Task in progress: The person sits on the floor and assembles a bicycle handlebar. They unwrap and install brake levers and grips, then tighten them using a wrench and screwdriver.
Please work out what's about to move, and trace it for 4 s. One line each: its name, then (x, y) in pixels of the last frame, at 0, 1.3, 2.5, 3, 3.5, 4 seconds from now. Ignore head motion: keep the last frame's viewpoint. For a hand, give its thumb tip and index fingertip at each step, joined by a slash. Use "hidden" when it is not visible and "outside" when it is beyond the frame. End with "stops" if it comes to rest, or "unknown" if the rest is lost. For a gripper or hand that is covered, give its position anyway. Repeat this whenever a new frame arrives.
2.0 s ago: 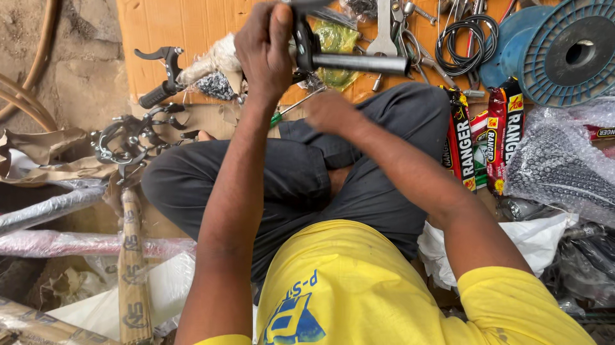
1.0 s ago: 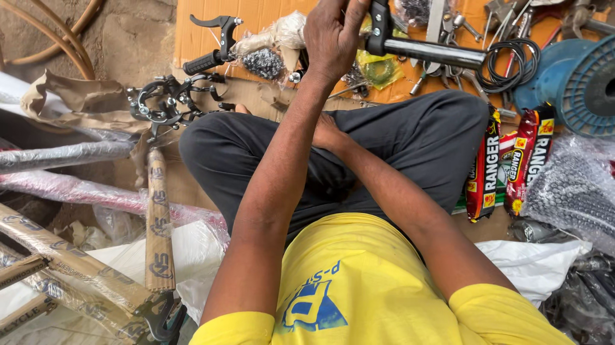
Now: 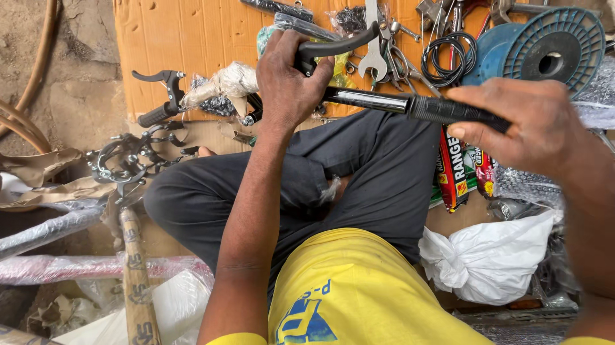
bicycle handlebar with brake levers: (240, 81) (235, 84) (227, 87) (222, 88) (220, 85) (217, 72)
black rubber grip: (459, 113) (463, 135) (442, 122) (402, 121) (397, 47) (399, 28)
left hand: (329, 59)/(310, 52) (321, 69)/(304, 64) (308, 63)/(296, 55) (302, 72)/(290, 62) (291, 24)/(261, 6) (279, 17)/(264, 3)
right hand: (453, 138)/(458, 99) (463, 129)/(434, 116) (435, 138)/(415, 97) (393, 136)/(382, 101) (412, 18)/(414, 9) (367, 55)/(384, 31)

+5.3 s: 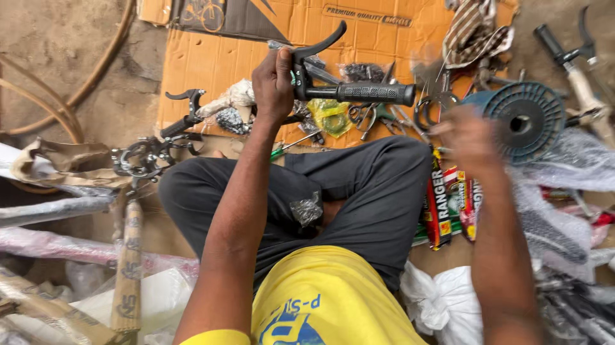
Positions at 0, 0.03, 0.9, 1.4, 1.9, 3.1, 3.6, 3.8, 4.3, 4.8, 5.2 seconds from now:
bicycle handlebar with brake levers: (246, 94) (245, 95) (245, 94) (245, 91) (241, 89) (241, 85) (246, 81) (247, 90) (252, 78) (260, 72) (266, 74)
black rubber grip: (376, 93) (375, 94) (365, 84) (364, 82) (351, 76) (351, 82) (352, 75) (352, 73) (370, 89) (394, 92) (388, 84)
large silver open-ended wrench: (440, 105) (481, 114) (405, 95) (532, 136) (407, 95) (412, 88) (395, 96) (393, 119) (306, 86) stops
left hand: (285, 46)/(290, 62) (285, 47)/(290, 62) (285, 41)/(290, 58) (282, 41)/(288, 58) (281, 41)/(290, 54) (286, 41)/(292, 58) (284, 39)/(289, 56) (283, 35)/(288, 51) (316, 42)/(312, 54) (345, 39)/(334, 53) (347, 35)/(334, 46)
right hand: (475, 115)/(471, 115) (488, 114)/(483, 114) (464, 113)/(449, 117) (496, 114)/(479, 114) (439, 108)/(430, 112) (406, 112)/(410, 106) (410, 112)/(412, 112) (382, 110)/(383, 111) (388, 96)/(377, 81) (382, 103)/(385, 85) (374, 90)/(378, 79)

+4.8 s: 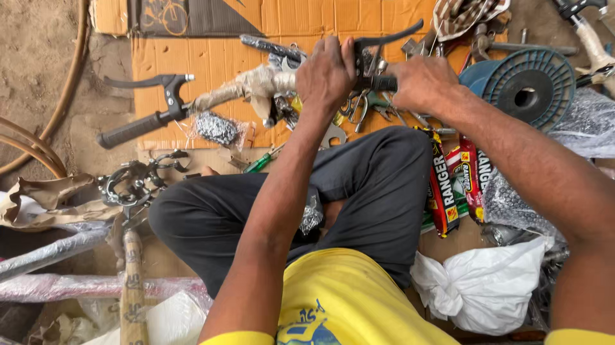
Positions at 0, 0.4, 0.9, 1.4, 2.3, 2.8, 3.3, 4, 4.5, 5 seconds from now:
bicycle handlebar with brake levers: (261, 83) (267, 84) (259, 76) (254, 85) (272, 74) (261, 56) (257, 85) (244, 82) (245, 100) (245, 110)
black rubber grip: (404, 85) (395, 77) (395, 49) (385, 56) (416, 72) (386, 58) (365, 91) (329, 100) (333, 120) (333, 137)
large silver open-ended wrench: (328, 120) (328, 120) (328, 120) (328, 120) (328, 120) (328, 120) (328, 120) (248, 125) (128, 203) outside
left hand: (348, 38)/(337, 54) (349, 33)/(335, 45) (324, 13)/(315, 31) (349, 23)/(320, 40) (288, 106)/(280, 102) (158, 99)/(158, 79) (105, 124)/(102, 101) (108, 114)/(112, 98) (82, 133)/(89, 116) (89, 133)/(106, 120)
right hand: (393, 98)/(393, 78) (381, 85)/(384, 73) (378, 48)/(374, 40) (386, 63)/(387, 54) (400, 71)/(403, 67) (373, 72)/(381, 63) (356, 94)/(364, 81) (313, 128)/(317, 120) (298, 173)/(289, 164) (280, 172)/(266, 134)

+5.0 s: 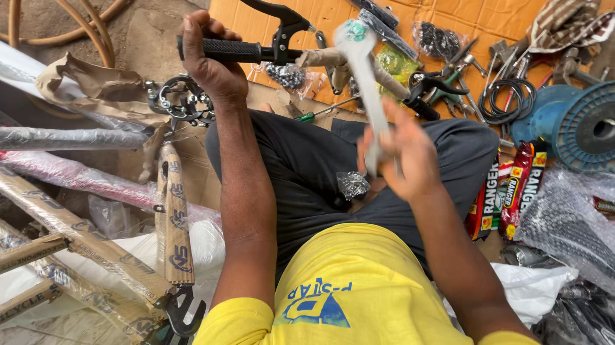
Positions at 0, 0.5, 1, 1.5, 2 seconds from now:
bicycle handlebar with brake levers: (346, 58) (357, 54) (360, 56) (353, 51) (375, 41)
black rubber grip: (428, 112) (429, 104) (434, 104) (425, 104) (453, 102)
large silver open-ended wrench: (371, 96) (302, 71) (297, 73) (359, 72) (525, 48)
left hand: (185, 30)/(203, 22) (206, 38)/(220, 43) (202, 40)/(218, 52) (262, 42)/(265, 32) (296, 13)/(297, 2)
right hand: (377, 130)/(366, 88) (335, 90)/(325, 62) (325, 93)/(317, 61) (358, 113)/(351, 80) (485, 85)/(492, 63)

